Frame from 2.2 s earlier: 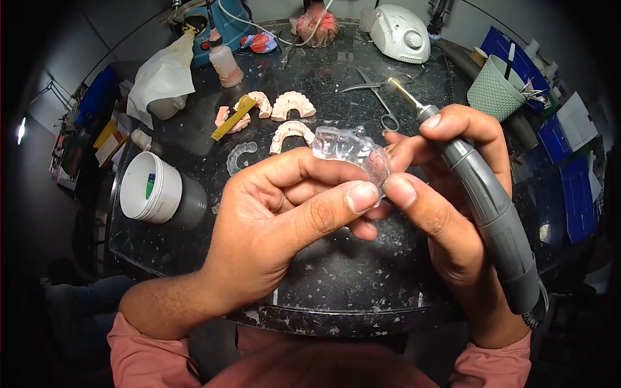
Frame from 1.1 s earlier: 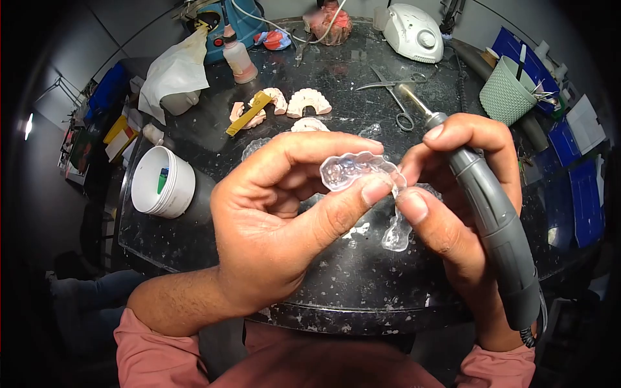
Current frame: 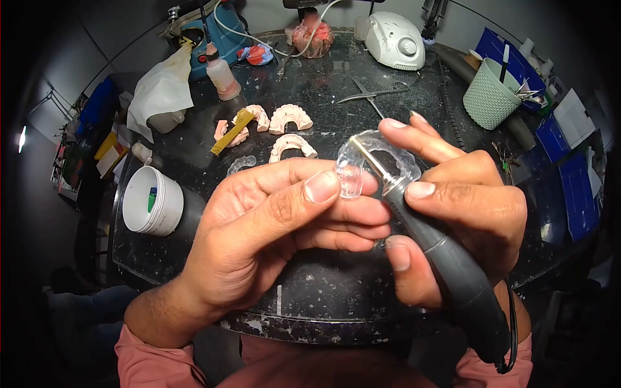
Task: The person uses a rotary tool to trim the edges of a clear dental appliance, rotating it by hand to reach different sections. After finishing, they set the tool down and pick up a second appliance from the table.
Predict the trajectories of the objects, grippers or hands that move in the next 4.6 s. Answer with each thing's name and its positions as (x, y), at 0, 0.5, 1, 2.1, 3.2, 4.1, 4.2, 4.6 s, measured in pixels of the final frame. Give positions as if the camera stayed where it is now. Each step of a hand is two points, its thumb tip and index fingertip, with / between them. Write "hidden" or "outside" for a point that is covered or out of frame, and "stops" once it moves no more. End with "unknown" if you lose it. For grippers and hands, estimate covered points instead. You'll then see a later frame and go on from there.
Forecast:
gray rotary tool: (448, 262) (455, 254) (457, 253) (468, 275) (475, 243) (437, 261) (438, 267) (441, 265)
clear dental appliance: (369, 150) (370, 150) (365, 149) (368, 146) (365, 204) (352, 167) (352, 164) (354, 160)
left hand: (308, 164)/(354, 184) (325, 171)/(356, 179) (327, 178)/(352, 174) (326, 187)/(350, 156) (337, 197)/(364, 185) (307, 155)/(340, 141) (312, 160)/(341, 140) (318, 164)/(346, 138)
right hand: (387, 245)/(432, 186) (382, 245)/(424, 176) (379, 262)/(419, 187) (391, 261)/(437, 196) (397, 200)/(433, 161) (374, 240)/(416, 185) (376, 251)/(415, 197) (379, 246)/(418, 190)

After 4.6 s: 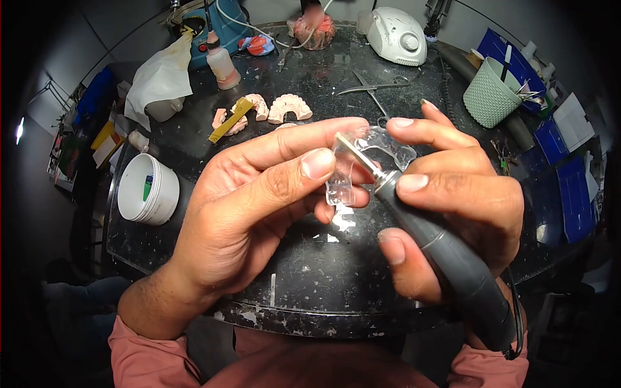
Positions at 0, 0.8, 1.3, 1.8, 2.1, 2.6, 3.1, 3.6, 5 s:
gray rotary tool: (444, 254) (448, 254) (453, 256) (448, 250) (449, 251) (454, 254) (463, 253) (461, 250) (487, 214)
clear dental appliance: (357, 145) (358, 145) (357, 144) (357, 146) (360, 144) (360, 145) (356, 144) (356, 145) (362, 180)
left hand: (321, 147)/(348, 126) (321, 161)/(341, 120) (322, 164)/(344, 120) (333, 175)/(345, 119) (335, 179)/(338, 120) (332, 181)/(337, 123) (332, 184)/(330, 116) (336, 188)/(335, 114) (337, 179)/(362, 140)
right hand: (381, 234)/(423, 176) (374, 241)/(420, 184) (381, 237)/(427, 177) (380, 219)/(423, 165) (384, 219)/(420, 172) (393, 223)/(429, 169) (399, 225)/(436, 172) (391, 228)/(436, 171) (420, 187)/(442, 123)

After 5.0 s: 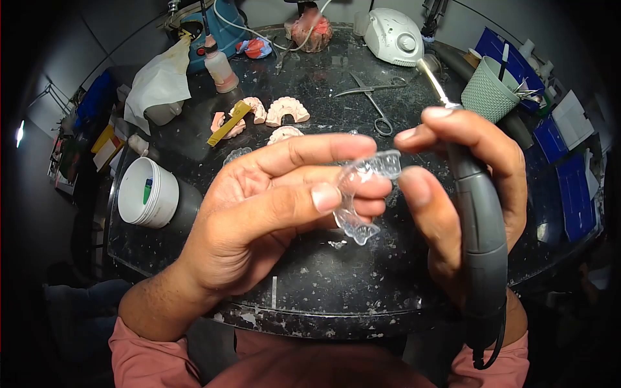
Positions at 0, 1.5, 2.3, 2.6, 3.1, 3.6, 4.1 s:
gray rotary tool: (480, 215) (459, 254) (435, 264) (440, 265) (464, 232) (459, 250) (460, 261)
clear dental appliance: (355, 182) (348, 142) (349, 140) (350, 140) (366, 176) (350, 144) (349, 144)
left hand: (329, 183)/(356, 143) (319, 177)/(334, 123) (320, 177)/(330, 117) (317, 181)/(328, 123) (335, 198)/(334, 141) (327, 184)/(338, 130) (321, 184)/(333, 125)
right hand: (413, 189)/(434, 124) (384, 244)/(432, 182) (366, 251)/(403, 199) (370, 252)/(407, 194) (394, 193)/(427, 157) (381, 254)/(426, 168) (382, 267)/(424, 192)

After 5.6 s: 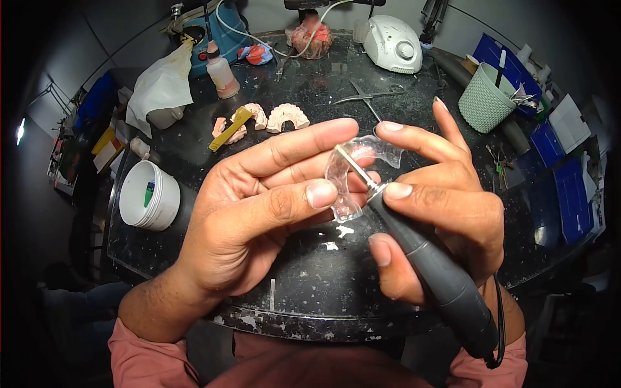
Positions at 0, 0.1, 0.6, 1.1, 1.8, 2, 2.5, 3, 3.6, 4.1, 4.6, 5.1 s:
gray rotary tool: (434, 262) (436, 256) (432, 262) (432, 261) (435, 262) (433, 261) (435, 257) (435, 258) (439, 256) (484, 212) (467, 206) (463, 206)
clear dental appliance: (351, 157) (350, 159) (351, 157) (350, 156) (350, 155) (350, 154) (347, 157) (343, 155) (344, 164) (359, 165) (360, 163) (349, 171)
left hand: (326, 195)/(340, 126) (327, 194)/(338, 127) (329, 202)/(334, 121) (326, 200)/(334, 122) (327, 199)/(335, 118) (328, 200)/(336, 120) (335, 201)/(337, 118) (332, 199)/(336, 119) (336, 220)/(343, 126) (334, 187)/(342, 137) outside (355, 349)/(383, 319)
right hand: (374, 238)/(401, 188) (374, 229)/(403, 180) (370, 240)/(392, 188) (365, 246)/(380, 201) (379, 233)/(404, 182) (377, 236)/(398, 186) (376, 229)/(396, 178) (372, 232)/(403, 181) (381, 225)/(422, 166) (411, 162)/(431, 117) (406, 161)/(417, 125) (397, 164)/(410, 130)

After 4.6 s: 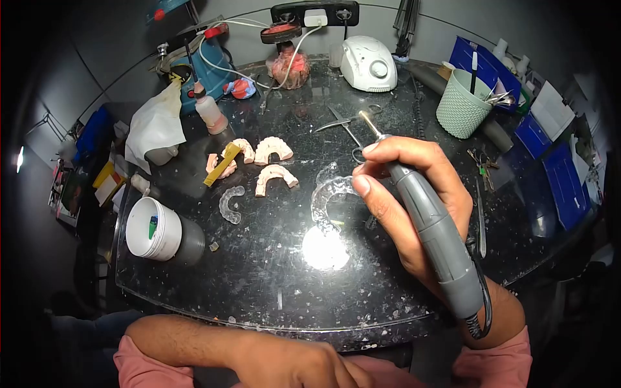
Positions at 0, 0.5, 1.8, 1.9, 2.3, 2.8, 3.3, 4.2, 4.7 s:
gray rotary tool: (429, 218) (424, 219) (416, 229) (412, 228) (413, 227) (425, 225) (397, 251) stops
clear dental appliance: (326, 192) (321, 199) (314, 206) (314, 207) (315, 207) (328, 210) (312, 195) (312, 196) (307, 193)
left hand: outside (313, 341)/(347, 321) (319, 348)/(350, 331) (319, 341)/(349, 325) (306, 339)/(334, 331) (305, 212)/(326, 204) (290, 203)/(313, 182) (289, 202)/(308, 176) (283, 200)/(304, 175)
right hand: (369, 184)/(373, 152) (362, 188)/(370, 156) (354, 194)/(357, 157) (352, 195)/(355, 159) (352, 195)/(356, 158) (361, 194)/(367, 154) (350, 233)/(369, 196) (354, 234)/(375, 196) (348, 242)/(367, 200)

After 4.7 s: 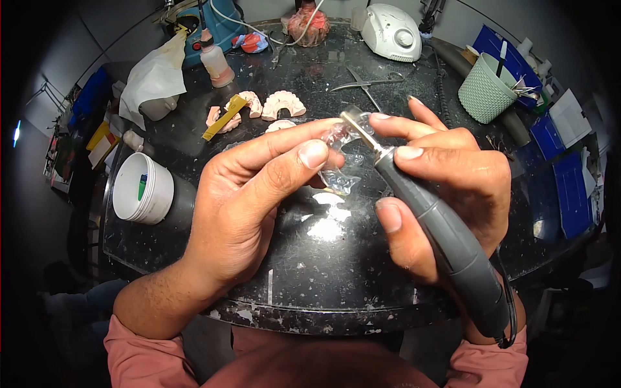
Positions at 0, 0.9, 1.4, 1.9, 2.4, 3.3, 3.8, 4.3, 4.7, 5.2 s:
gray rotary tool: (447, 231) (461, 237) (463, 243) (456, 243) (436, 260) (435, 273) (441, 272) (434, 285) (443, 266) (469, 233)
clear dental appliance: (336, 145) (343, 132) (347, 130) (346, 171) (348, 164) (345, 160) (345, 156) (339, 159) (343, 154) (315, 167)
left hand: (304, 152)/(328, 128) (311, 155)/(329, 121) (315, 166)/(328, 124) (325, 164)/(352, 142) (321, 171)/(346, 134) (324, 178)/(347, 134) (324, 185)/(334, 135) (325, 190)/(311, 121) (324, 186)/(324, 126) (303, 152)/(334, 138)
right hand: (381, 212)/(417, 160) (387, 222)/(430, 159) (388, 232)/(428, 171) (376, 246)/(420, 173) (363, 243)/(402, 189) (367, 253)/(406, 206) (372, 254)/(417, 198) (364, 257)/(405, 198) (373, 254)/(422, 185) (434, 263)/(445, 167)

